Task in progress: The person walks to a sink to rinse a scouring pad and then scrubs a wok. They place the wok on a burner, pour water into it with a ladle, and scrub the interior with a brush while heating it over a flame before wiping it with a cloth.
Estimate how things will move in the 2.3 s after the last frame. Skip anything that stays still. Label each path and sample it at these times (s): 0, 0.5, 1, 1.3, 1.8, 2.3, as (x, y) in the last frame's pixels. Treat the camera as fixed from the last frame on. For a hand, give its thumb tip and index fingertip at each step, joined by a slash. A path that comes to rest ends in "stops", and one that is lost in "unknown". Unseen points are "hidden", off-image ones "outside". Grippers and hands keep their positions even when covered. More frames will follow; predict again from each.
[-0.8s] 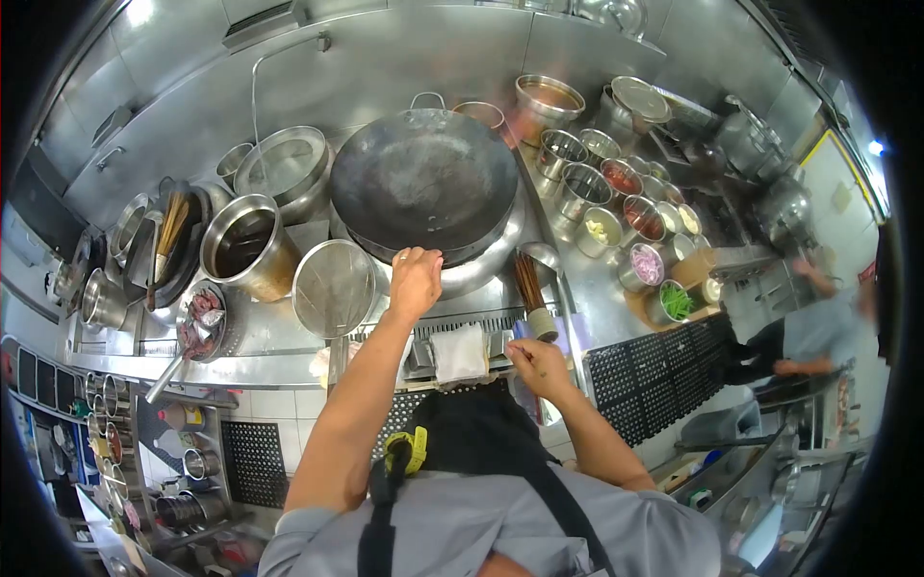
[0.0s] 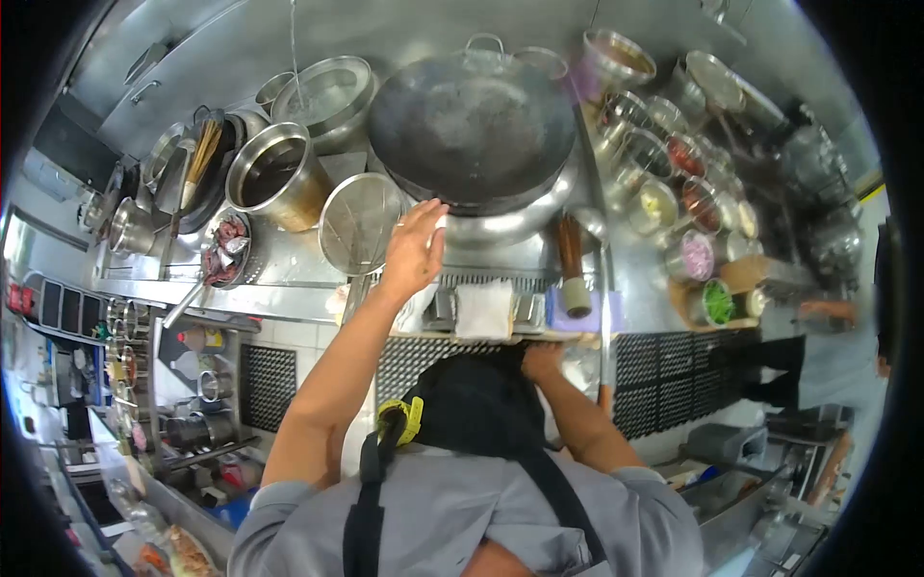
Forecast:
left hand: (439, 231)/(443, 208) (478, 336)/(483, 321) (500, 346)/(511, 322) (495, 341)/(502, 314) (450, 291)/(445, 267) (226, 217)/(227, 219)
right hand: (530, 358)/(536, 343) (534, 349)/(539, 342) (536, 331)/(540, 319) (538, 337)/(541, 329) (540, 346)/(543, 343) (543, 358)/(546, 359)

